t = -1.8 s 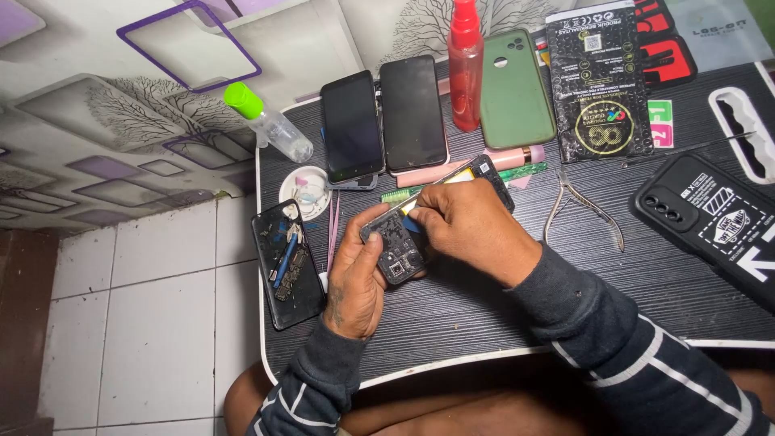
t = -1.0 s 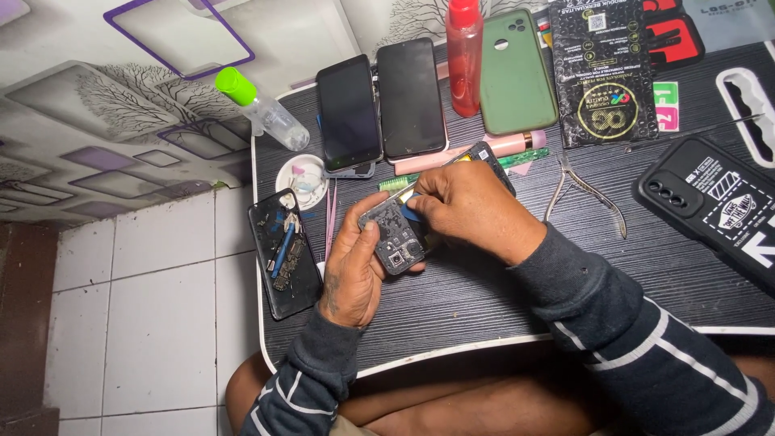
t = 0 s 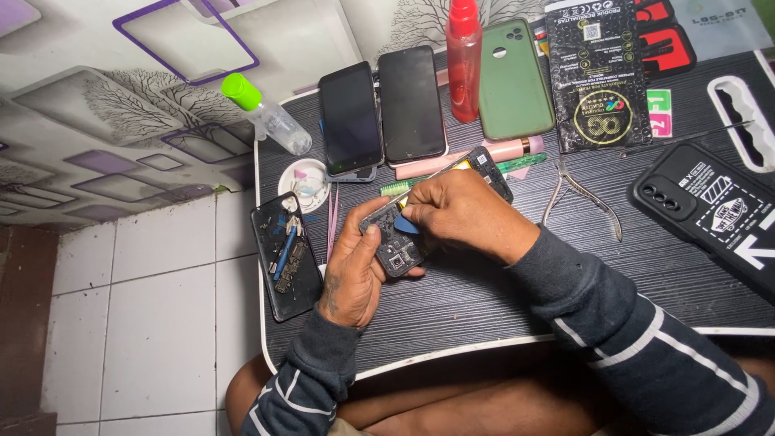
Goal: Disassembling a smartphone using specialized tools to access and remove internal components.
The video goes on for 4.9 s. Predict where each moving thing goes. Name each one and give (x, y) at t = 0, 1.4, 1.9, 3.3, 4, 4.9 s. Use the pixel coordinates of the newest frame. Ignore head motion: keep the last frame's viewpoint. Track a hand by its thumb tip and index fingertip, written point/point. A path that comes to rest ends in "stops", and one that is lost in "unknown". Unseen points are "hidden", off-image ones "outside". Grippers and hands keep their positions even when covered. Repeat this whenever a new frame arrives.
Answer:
blue pry pick: (407, 224) (415, 223) (412, 217) (409, 214) (409, 215) (466, 185)
right hand: (408, 209)/(422, 228) (419, 209)/(430, 227) (424, 202)/(430, 217) (413, 200)/(422, 220) (410, 201)/(419, 222) (477, 169)/(479, 189)

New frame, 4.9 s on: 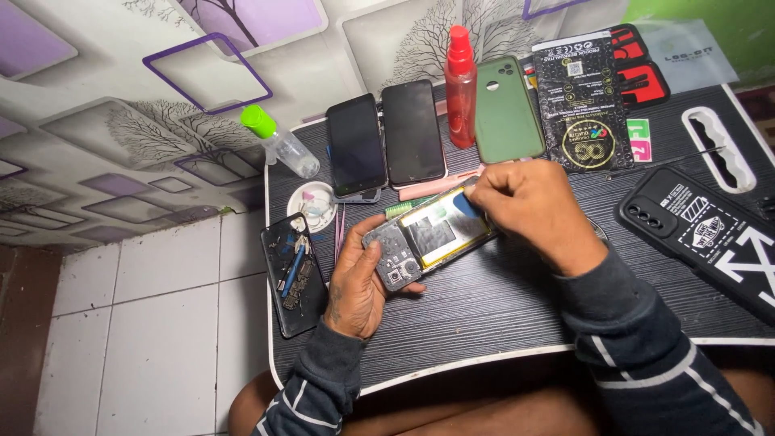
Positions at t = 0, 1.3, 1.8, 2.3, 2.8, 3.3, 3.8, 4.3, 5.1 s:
opened smartphone with exposed battery: (436, 234) (430, 242) (432, 245) (429, 257) (438, 239) (435, 234) (435, 232) (435, 237) (435, 239)
pink tweezers: (340, 234) (340, 234) (340, 234) (314, 231) (474, 146) (465, 190) (451, 208) (459, 199) (459, 200)
left hand: (374, 241)/(379, 217) (399, 250)/(403, 230) (403, 246)/(401, 226) (397, 245)/(393, 223) (392, 252)/(386, 216) (398, 259)/(387, 224) stops
right hand: (475, 190)/(478, 208) (348, 217)/(347, 204) (340, 224)/(342, 216) (348, 207)/(348, 191) (447, 184)/(467, 139) (436, 212)/(478, 156) (459, 198)/(497, 156) (465, 199)/(489, 159) (468, 196)/(484, 157)

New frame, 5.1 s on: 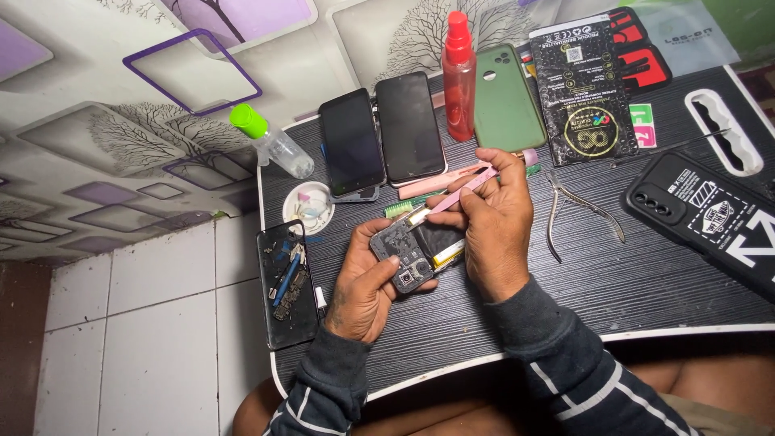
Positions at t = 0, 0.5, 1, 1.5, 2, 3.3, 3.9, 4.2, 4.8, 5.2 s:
pink tweezers: (458, 196) (452, 200) (453, 202) (454, 204) (451, 204) (450, 211) (452, 208) stops
left hand: (399, 260)/(386, 226) (402, 259)/(394, 225) (402, 261)/(394, 225) (402, 264)/(397, 225) (382, 245)/(394, 228) (369, 237)/(402, 212) (367, 236)/(403, 212) (367, 235)/(404, 212) (369, 235)/(407, 213) (372, 236)/(410, 215)
right hand: (468, 192)/(483, 151) (454, 191)/(502, 126) (452, 195)/(485, 136) (454, 197)/(488, 137) (456, 198)/(491, 132) (452, 200)/(491, 141) (449, 203)/(495, 139) (451, 202)/(492, 139) (454, 198)/(491, 135) (446, 203)/(498, 130)

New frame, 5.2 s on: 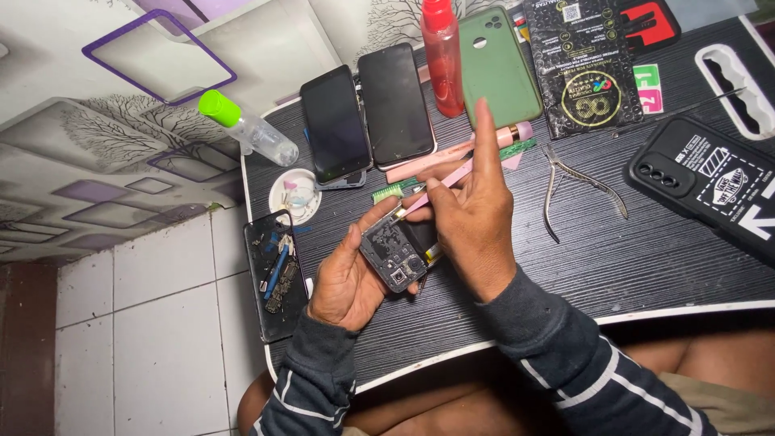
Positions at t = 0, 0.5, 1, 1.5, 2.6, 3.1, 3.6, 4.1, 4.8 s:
pink tweezers: (441, 187) (443, 188) (443, 189) (444, 191) (426, 203) (423, 203) (426, 204) (425, 204) (425, 183)
right hand: (433, 186)/(485, 102) (439, 181)/(501, 106) (440, 173)/(499, 107) (438, 185)/(524, 103) (433, 187)/(477, 94) (429, 184)/(466, 94) (431, 187)/(455, 95) (429, 188)/(449, 97) (421, 174)/(481, 90)

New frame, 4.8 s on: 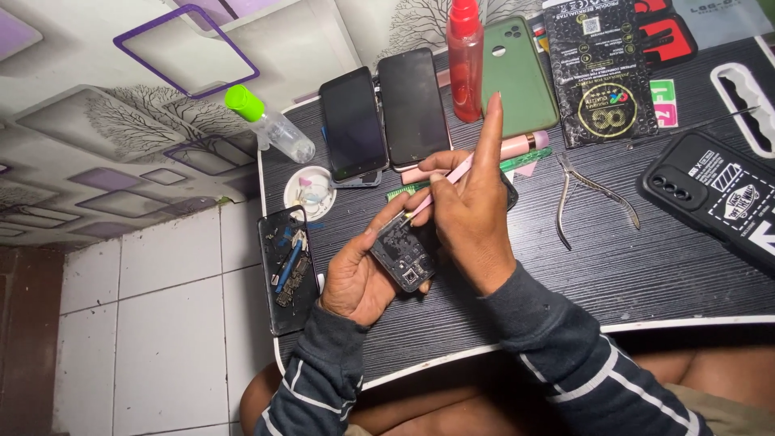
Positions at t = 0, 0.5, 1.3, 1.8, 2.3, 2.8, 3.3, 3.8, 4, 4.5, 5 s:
opened smartphone with exposed battery: (432, 228) (433, 229) (440, 238) (443, 244) (446, 249) (446, 254) (431, 241) (422, 256) (421, 255) (427, 253) (429, 255)
pink tweezers: (443, 185) (454, 181) (451, 200) (446, 216) (448, 233) (443, 230) (436, 226) (426, 229) (422, 227) (425, 221) (426, 228)
left hand: (376, 228)/(409, 196) (375, 224)/(409, 194) (369, 221)/(408, 199) (369, 220)/(408, 202) (370, 219)/(411, 205) (367, 219)/(411, 205) (384, 253)/(398, 195) (359, 231)/(401, 200) (358, 231)/(401, 201) (369, 239)/(402, 200) (374, 244)/(404, 198)
right hand: (440, 176)/(504, 98) (442, 182)/(521, 102) (452, 195)/(456, 181) (454, 215)/(447, 197) (454, 236)/(444, 218) (457, 235)/(452, 226) (439, 227)/(435, 218) (437, 233)/(428, 230) (430, 235)/(425, 230) (444, 219)/(445, 224) (438, 226)/(444, 230)

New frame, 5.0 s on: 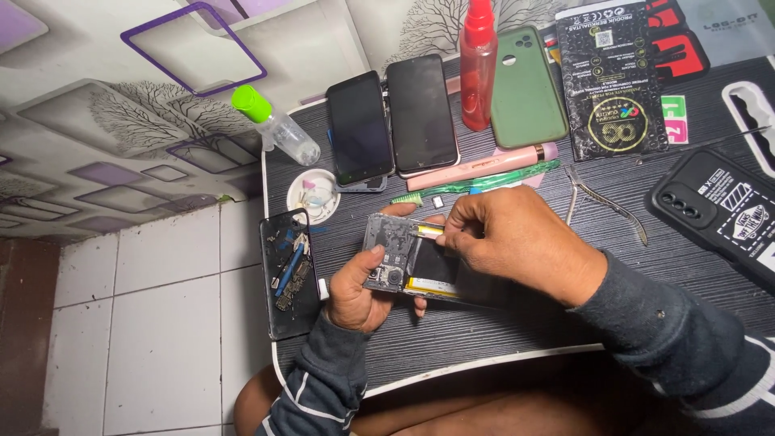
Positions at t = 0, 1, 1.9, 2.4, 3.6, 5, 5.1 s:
opened smartphone with exposed battery: (438, 264) (436, 264) (436, 265) (438, 252) (435, 249) (428, 274) (428, 276)
pink tweezers: (436, 237) (431, 228) (430, 228) (452, 227) hidden hidden hidden
blue-handled screwdriver: (476, 191) (476, 191) (476, 191) (476, 191) (476, 191) (441, 212) (443, 214)
left hand: (383, 251)/(413, 206) (385, 247)/(414, 216) (390, 254)/(416, 215) (383, 243)/(406, 203) (350, 233)/(374, 187) (348, 225)/(413, 203) (345, 225)/(414, 203)
right hand: (448, 235)/(454, 240) (439, 233)/(451, 248) (438, 232)/(450, 246) (469, 226)/(471, 232) (485, 225)/(486, 213) (425, 211)/(435, 205) (425, 213)/(437, 209)

